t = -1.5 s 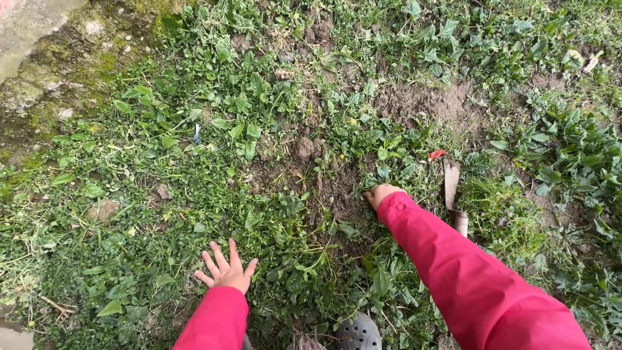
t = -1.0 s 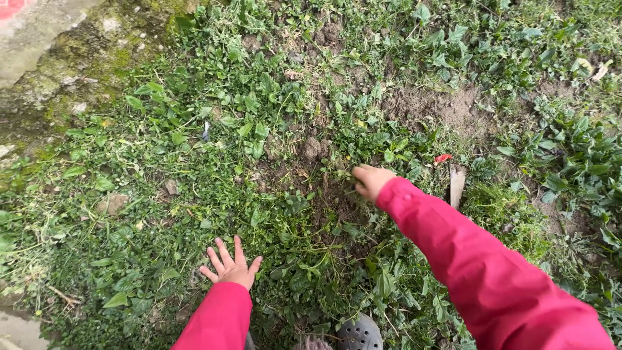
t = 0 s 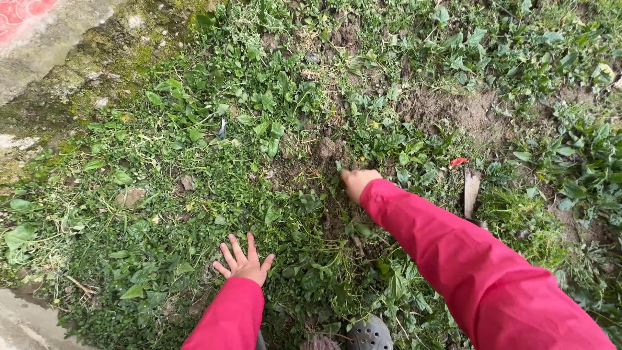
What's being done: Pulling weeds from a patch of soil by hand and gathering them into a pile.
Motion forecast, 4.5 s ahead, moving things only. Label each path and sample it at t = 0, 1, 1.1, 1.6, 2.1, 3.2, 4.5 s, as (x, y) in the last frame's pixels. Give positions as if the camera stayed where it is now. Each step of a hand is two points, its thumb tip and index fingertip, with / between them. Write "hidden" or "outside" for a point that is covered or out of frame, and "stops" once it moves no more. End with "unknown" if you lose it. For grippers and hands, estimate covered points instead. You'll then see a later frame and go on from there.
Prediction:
bunch of green weeds: (341, 173) (320, 175) (320, 176) (312, 178) (340, 152) (318, 165) (378, 220)
right hand: (357, 199)/(349, 182) (323, 186)/(327, 180) (312, 185)/(327, 184) (319, 184)/(321, 185) (341, 137)/(337, 135) (318, 163)/(314, 157) (386, 210)/(381, 213)

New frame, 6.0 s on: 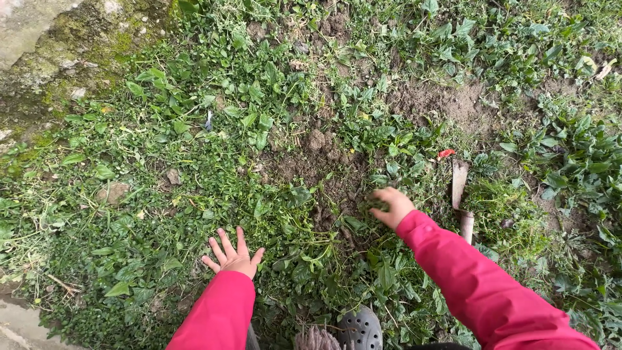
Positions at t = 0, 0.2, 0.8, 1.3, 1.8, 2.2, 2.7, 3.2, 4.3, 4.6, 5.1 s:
bunch of green weeds: (371, 204) (346, 212) (419, 179) (393, 192) (390, 170) (363, 180) (402, 169) (461, 211) (479, 202) (499, 193) (492, 193)
left hand: (262, 247)/(237, 228) (262, 247)/(237, 228) (261, 247)/(237, 228) (261, 247)/(236, 229) (262, 247)/(237, 228) (261, 246)/(236, 228) (262, 247)/(236, 228) (260, 248)/(235, 229) (257, 246)/(229, 228) (244, 240)/(219, 231) (244, 231)/(223, 231)
right hand: (371, 211)/(367, 200) (343, 224)/(346, 211) (423, 169)/(425, 164) (403, 178)/(403, 180) (387, 174)/(383, 170) (371, 191)/(366, 186) (395, 158)/(390, 152) (463, 206)/(461, 197) (454, 220)/(474, 210) (478, 213)/(488, 202) (382, 182)/(388, 158)

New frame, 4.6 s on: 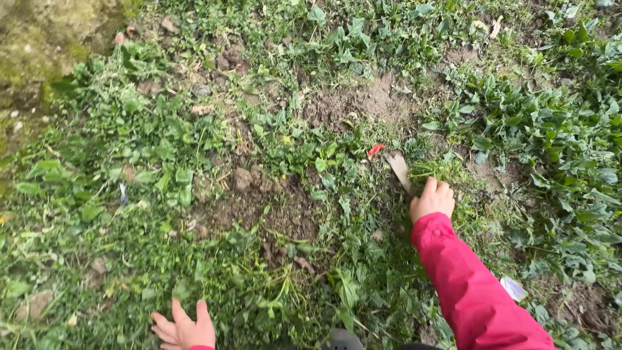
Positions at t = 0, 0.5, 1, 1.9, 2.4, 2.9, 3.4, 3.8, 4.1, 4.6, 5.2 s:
small tuft of weed sprigs: hidden hidden hidden (340, 170) (327, 177) (314, 185) (327, 180) (314, 184) (306, 186) (319, 170) (283, 148)
left hand: (202, 301)/(174, 301) (201, 291)/(179, 299) (202, 293)/(184, 298) (202, 288)/(186, 293) (203, 295)/(183, 297) (208, 294)/(183, 297) stops
right hand: (421, 201)/(426, 187) (323, 198)/(323, 173) (330, 203)/(328, 193) (341, 169)/(339, 168) (297, 202)/(316, 193) (314, 188)/(319, 197) (333, 186)/(336, 185) (295, 198)/(314, 185) (305, 192)/(310, 196) (319, 176)/(320, 185) (287, 152)/(280, 151)

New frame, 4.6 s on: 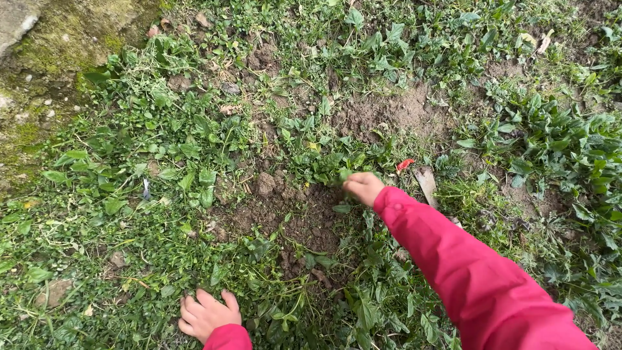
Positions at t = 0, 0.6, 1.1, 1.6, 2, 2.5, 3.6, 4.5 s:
small tuft of weed sprigs: (345, 178) (310, 152) (309, 155) (311, 182) (309, 177) (308, 171) (290, 183) (300, 186)
right hand: (345, 184)/(345, 194) (315, 157)/(307, 155) (308, 158)/(316, 157) (311, 189)/(315, 182) (314, 187)/(310, 176) (306, 178)/(309, 174) (294, 187)/(298, 193) (306, 184)/(304, 186)

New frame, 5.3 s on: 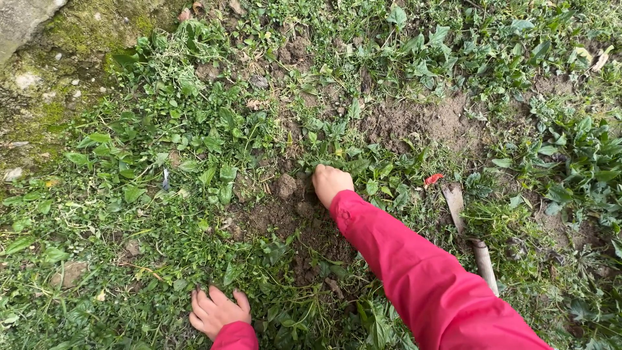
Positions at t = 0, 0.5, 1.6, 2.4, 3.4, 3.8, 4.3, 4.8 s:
small tuft of weed sprigs: (314, 174) (305, 213) hidden hidden (345, 239) (342, 229) (340, 216) (337, 203)
right hand: (315, 173)/(320, 182) (306, 218)/(310, 221) (321, 175)/(319, 173) (338, 191)/(335, 189) (352, 244)/(348, 240) (340, 224)/(335, 185) (349, 230)/(337, 210) (338, 215)/(338, 185)

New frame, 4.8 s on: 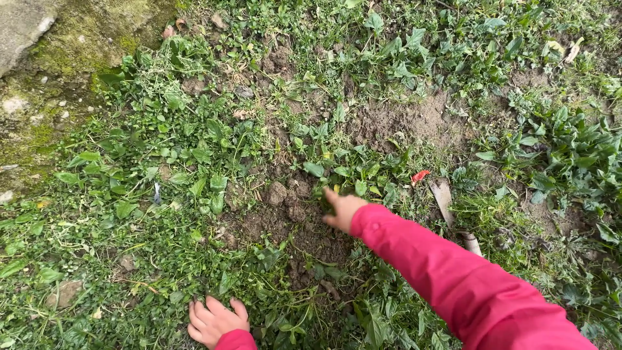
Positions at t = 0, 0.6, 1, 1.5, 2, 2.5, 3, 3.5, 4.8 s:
small tuft of weed sprigs: (327, 206) hidden hidden hidden hidden (314, 224) hidden hidden hidden
right hand: (328, 218)/(326, 189) (323, 217)/(314, 197) (334, 206)/(313, 182) (315, 198)/(318, 188) (314, 224)/(313, 218) (324, 225)/(322, 224) (348, 209)/(333, 187) (344, 216)/(343, 212) (333, 216)/(320, 203)

